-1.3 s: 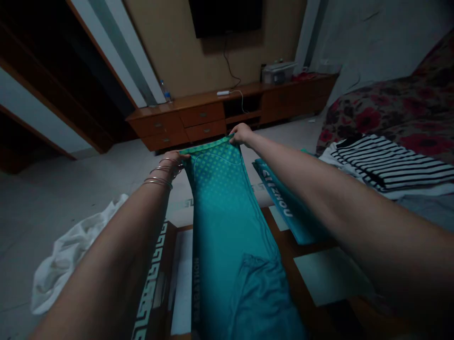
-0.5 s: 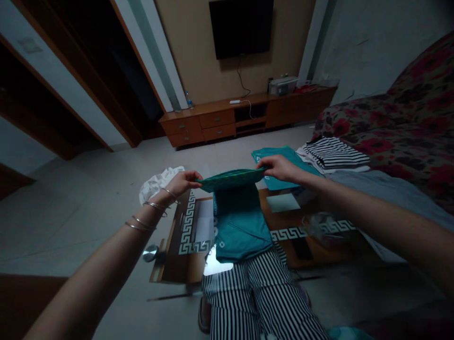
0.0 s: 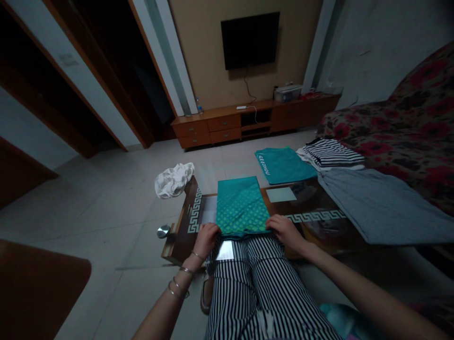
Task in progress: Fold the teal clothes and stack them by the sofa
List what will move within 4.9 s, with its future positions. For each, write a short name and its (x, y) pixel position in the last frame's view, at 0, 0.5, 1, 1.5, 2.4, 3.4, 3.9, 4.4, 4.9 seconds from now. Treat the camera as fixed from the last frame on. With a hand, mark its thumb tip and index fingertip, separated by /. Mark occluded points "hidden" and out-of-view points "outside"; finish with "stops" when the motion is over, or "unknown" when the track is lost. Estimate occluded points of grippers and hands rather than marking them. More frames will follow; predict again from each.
teal marathon T-shirt: (240, 205) (241, 207) (242, 202) (241, 203) (242, 211) (241, 213) (241, 206) (229, 146) (240, 203)
left hand: (215, 235)/(221, 235) (212, 239)/(222, 237) (246, 233)/(244, 216) (232, 232)/(233, 220) (233, 186)/(231, 181) (224, 182)/(222, 179) (220, 175)/(219, 174) (204, 132)/(204, 131) (221, 228)/(226, 232)
right hand: (274, 228)/(267, 230) (277, 234)/(267, 235) (259, 191)/(253, 189) (270, 219)/(260, 215) (239, 179)/(240, 173) (251, 182)/(250, 176) (254, 179)/(253, 177) (249, 132)/(246, 128) (268, 219)/(265, 220)

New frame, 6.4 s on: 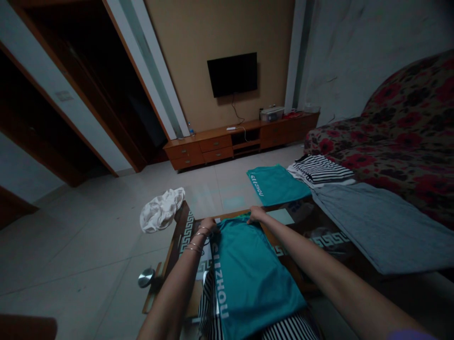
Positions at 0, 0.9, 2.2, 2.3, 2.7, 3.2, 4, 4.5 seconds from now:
teal marathon T-shirt: (252, 272) (274, 201) (275, 179) (274, 182) (276, 188) (275, 190) (273, 177) (270, 176)
left hand: (216, 232)/(215, 228) (232, 170)/(229, 167) (253, 160)/(252, 159) (251, 164)/(251, 163) (251, 169)/(251, 168) unknown
right hand: (249, 224)/(251, 216) (293, 162)/(289, 151) (278, 156)/(276, 154) (275, 160)/(274, 158) (275, 163)/(275, 160) (279, 162)/(277, 161) (302, 184)/(304, 187) (276, 171)/(275, 167)

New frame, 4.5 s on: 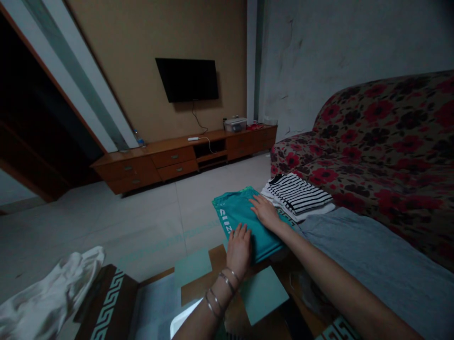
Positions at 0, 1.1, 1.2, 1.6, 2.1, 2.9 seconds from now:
teal marathon T-shirt: (247, 223) (257, 238) stops
white T-shirt: (50, 297) outside outside outside outside outside
left hand: (249, 240)/(251, 233) outside outside unknown
right hand: (254, 209)/(251, 201) outside/(249, 333) outside outside unknown

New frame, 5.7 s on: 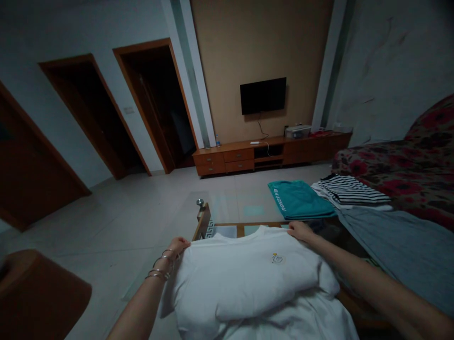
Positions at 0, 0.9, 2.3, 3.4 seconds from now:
white T-shirt: (252, 283) (246, 277) (291, 295) (325, 208)
left hand: (192, 243)/(187, 245) (218, 232)/(217, 232) (268, 267)/(283, 276) (140, 127)/(145, 128)
right hand: (291, 233)/(290, 233) (260, 217)/(260, 215) (265, 281)/(262, 280) outside

